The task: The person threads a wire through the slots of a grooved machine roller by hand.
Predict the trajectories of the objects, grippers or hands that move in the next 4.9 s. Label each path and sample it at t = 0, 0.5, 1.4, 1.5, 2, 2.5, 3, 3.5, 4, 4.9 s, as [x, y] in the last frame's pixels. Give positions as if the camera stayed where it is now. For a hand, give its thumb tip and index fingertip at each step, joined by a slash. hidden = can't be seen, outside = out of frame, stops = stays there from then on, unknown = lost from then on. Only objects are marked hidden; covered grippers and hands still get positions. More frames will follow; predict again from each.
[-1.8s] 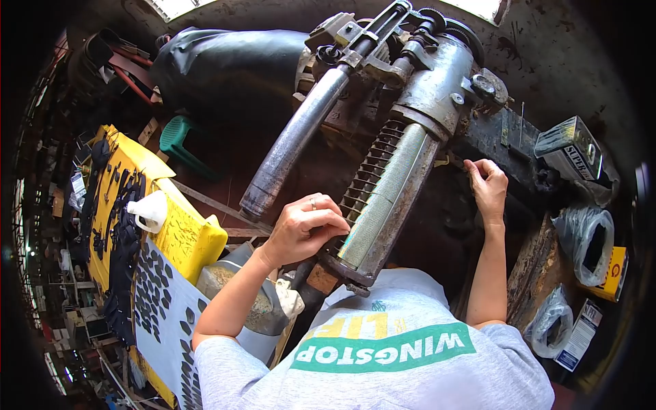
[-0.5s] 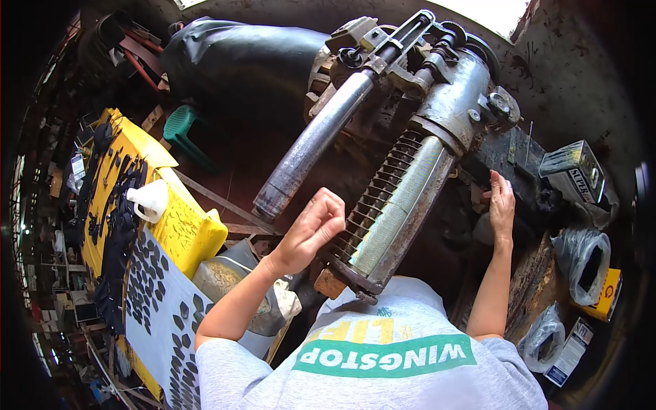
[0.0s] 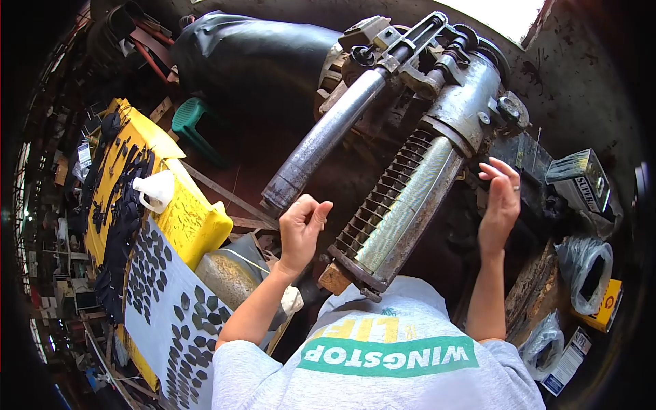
left hand: [326, 207]/[320, 217] [325, 204]/[328, 203] [357, 229]/[359, 222] [360, 233]/[360, 226] [355, 231]/[361, 227] [363, 238]/[366, 226] [352, 236]/[365, 224] [358, 233]/[356, 226] [352, 234]/[358, 228] [354, 233]/[353, 230]
right hand: [497, 177]/[484, 165] [418, 172]/[416, 149] [423, 169]/[414, 151] [424, 169]/[414, 152] [422, 170]/[411, 155] [426, 167]/[420, 149] [429, 165]/[417, 152] [429, 162]/[417, 152] [436, 167]/[423, 155] [434, 165]/[418, 158]

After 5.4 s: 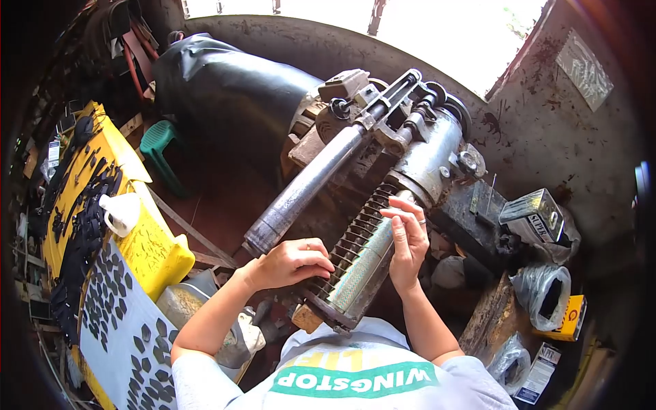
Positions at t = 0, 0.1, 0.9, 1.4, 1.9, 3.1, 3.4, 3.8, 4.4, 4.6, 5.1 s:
left hand: [326, 278]/[331, 271] [325, 278]/[331, 272] [314, 271]/[326, 268] [321, 271]/[323, 268] [323, 273]/[321, 270] [321, 271]/[322, 269] [318, 264]/[317, 262] [324, 273]/[324, 268] [326, 276]/[327, 271] [325, 275]/[328, 271] [319, 274]/[325, 268]
right hand: [394, 219]/[382, 213] [394, 219]/[382, 213] [397, 215]/[384, 211] [412, 214]/[387, 213] [443, 232]/[384, 222] [446, 234]/[383, 220] [447, 234]/[383, 221] [444, 235]/[381, 224] stops

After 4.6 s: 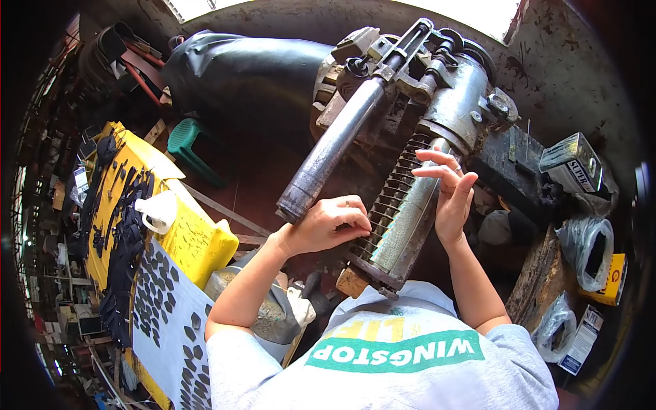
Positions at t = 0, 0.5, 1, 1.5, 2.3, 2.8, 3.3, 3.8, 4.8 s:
thin metal wire: [372, 232] hidden hidden hidden hidden [370, 229] [365, 229] [361, 231] [382, 213]
left hand: [365, 235]/[368, 230] [359, 234]/[364, 226] [359, 237]/[364, 227] [358, 241]/[364, 231] [360, 238]/[368, 226] [365, 233]/[359, 227] [359, 234]/[352, 231] [358, 235]/[351, 232] [375, 219]/[378, 209]
right hand: [479, 179]/[415, 176] [480, 177]/[416, 176] [482, 177]/[418, 176] [479, 175]/[419, 176] [466, 168]/[420, 176] [442, 167]/[422, 163] [385, 233]/[381, 223] [379, 233]/[379, 233] [469, 181]/[469, 195]

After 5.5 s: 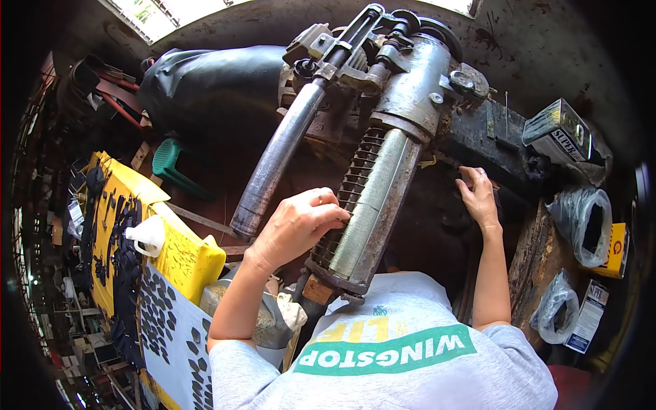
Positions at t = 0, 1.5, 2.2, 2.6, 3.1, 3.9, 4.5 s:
thin metal wire: [352, 215] [349, 220] [344, 212] [323, 204] [307, 197] [328, 205] [365, 196]
left hand: [341, 226]/[346, 218] [340, 222]/[337, 219] [336, 215]/[331, 215] [315, 211]/[319, 206] [309, 212]/[304, 192] [282, 209]/[332, 204] [314, 230]/[354, 207]
right hand: [459, 181]/[462, 168] [461, 178]/[460, 173] [398, 181]/[394, 163] [351, 209]/[344, 189] [358, 197]/[352, 178] [332, 212]/[330, 203] [378, 192]/[381, 187]

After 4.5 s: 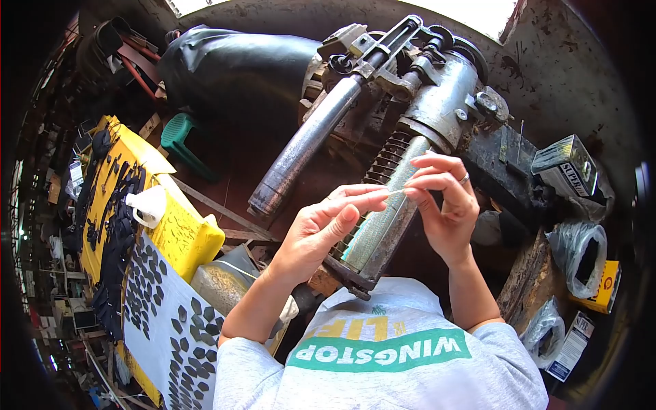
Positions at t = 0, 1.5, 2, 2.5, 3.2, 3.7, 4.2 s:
thin metal wire: [397, 191] [432, 138] stops
left hand: [350, 214]/[383, 201] [361, 213]/[340, 205] [345, 205]/[342, 202] [354, 224]/[355, 213] [352, 217]/[359, 209] [352, 220]/[359, 210] [358, 217]/[361, 214]
right hand: [406, 190]/[411, 185] [417, 140]/[417, 142] stops

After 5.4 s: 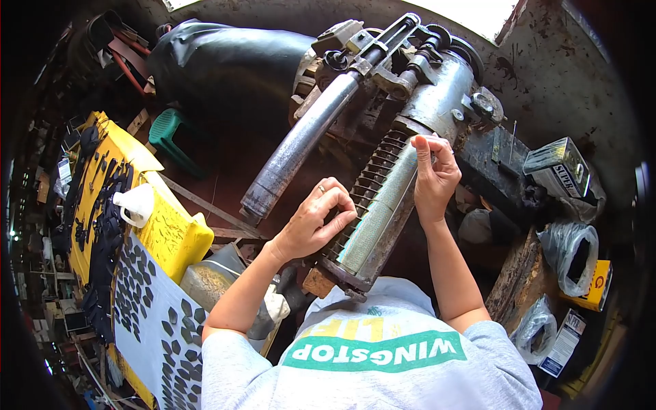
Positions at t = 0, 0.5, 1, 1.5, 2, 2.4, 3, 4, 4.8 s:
left hand: [352, 218]/[347, 213] [342, 207]/[340, 211] [335, 204]/[331, 202] [344, 219]/[345, 209] [344, 217]/[348, 211] [343, 217]/[348, 209] [341, 215]/[347, 210] [342, 215]/[344, 211] [311, 183]/[318, 193]

